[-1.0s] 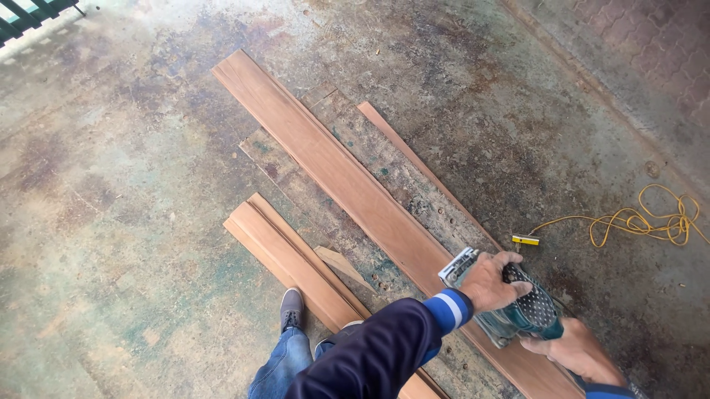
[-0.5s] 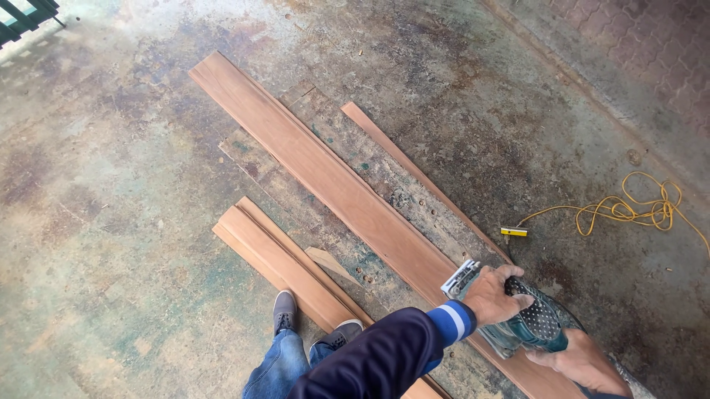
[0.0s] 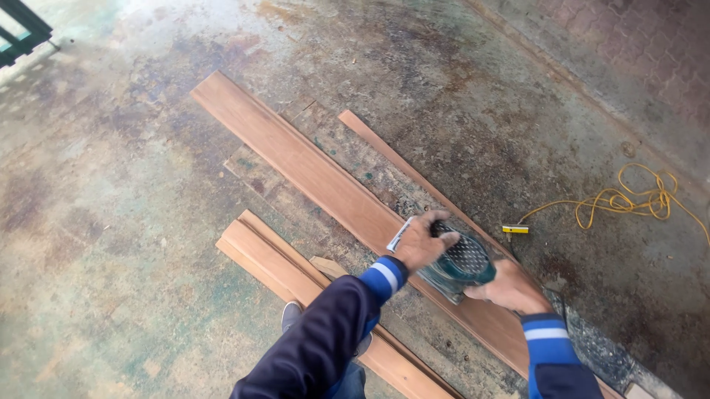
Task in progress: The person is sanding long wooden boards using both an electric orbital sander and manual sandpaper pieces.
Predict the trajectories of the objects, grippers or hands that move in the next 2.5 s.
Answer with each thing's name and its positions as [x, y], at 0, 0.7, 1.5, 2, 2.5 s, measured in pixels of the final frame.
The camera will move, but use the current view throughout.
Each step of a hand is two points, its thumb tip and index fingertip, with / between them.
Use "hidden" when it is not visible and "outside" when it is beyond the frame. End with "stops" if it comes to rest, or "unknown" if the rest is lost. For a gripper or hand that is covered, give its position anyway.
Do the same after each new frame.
teal electric orbital sander: [453, 258] [418, 230] [545, 344] [608, 392] [557, 353]
left hand: [457, 236]/[449, 217] [411, 209]/[410, 194] [543, 323]/[533, 301] outside/[615, 354] [574, 348]/[559, 313]
right hand: [469, 296]/[473, 281] [437, 275]/[451, 270] [566, 390]/[571, 373] outside [573, 396]/[583, 389]

